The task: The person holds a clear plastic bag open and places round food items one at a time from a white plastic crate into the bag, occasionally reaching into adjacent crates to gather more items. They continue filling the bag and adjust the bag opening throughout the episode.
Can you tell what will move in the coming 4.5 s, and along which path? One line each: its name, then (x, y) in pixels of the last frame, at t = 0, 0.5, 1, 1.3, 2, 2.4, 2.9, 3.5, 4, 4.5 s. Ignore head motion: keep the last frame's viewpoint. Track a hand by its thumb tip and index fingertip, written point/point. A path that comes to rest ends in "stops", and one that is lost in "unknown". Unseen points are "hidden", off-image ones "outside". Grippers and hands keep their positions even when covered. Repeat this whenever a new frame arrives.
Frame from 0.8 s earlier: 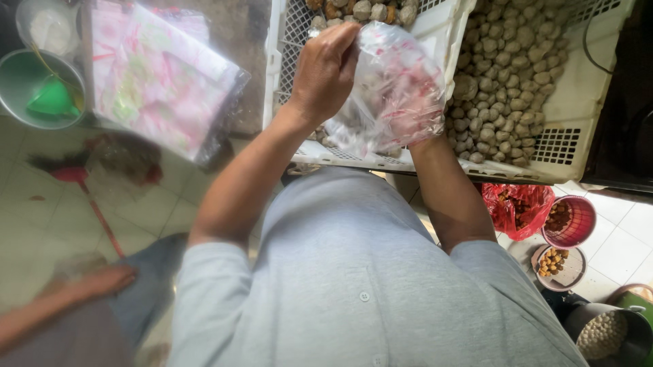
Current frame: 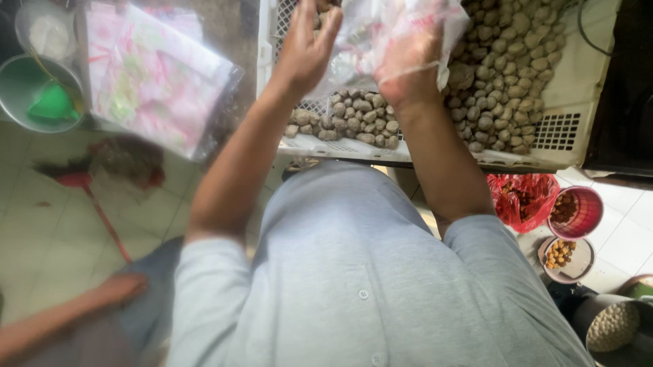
clear plastic bag with red print: (380, 43) (319, 67) (336, 81) (338, 83) (330, 85) (338, 88) (329, 77) (336, 75) (326, 76) (321, 87)
left hand: (345, 26)/(331, 3) (293, 51)/(291, 36) (319, 59)/(316, 54) (320, 55)/(321, 48) (301, 41)/(307, 52) (293, 69)/(304, 57) (278, 55)/(283, 49) (303, 55)/(310, 48) (309, 54)/(317, 49) (308, 57)/(311, 71)
right hand: (433, 14)/outside (335, 23)/(317, 35) (373, 111)/(374, 111) (370, 121)/(361, 116) (346, 38)/(341, 34) (376, 96)/(376, 82) (374, 70)/(368, 63) (381, 104)/(373, 100) (350, 91)/(351, 78) (394, 119)/(389, 115)

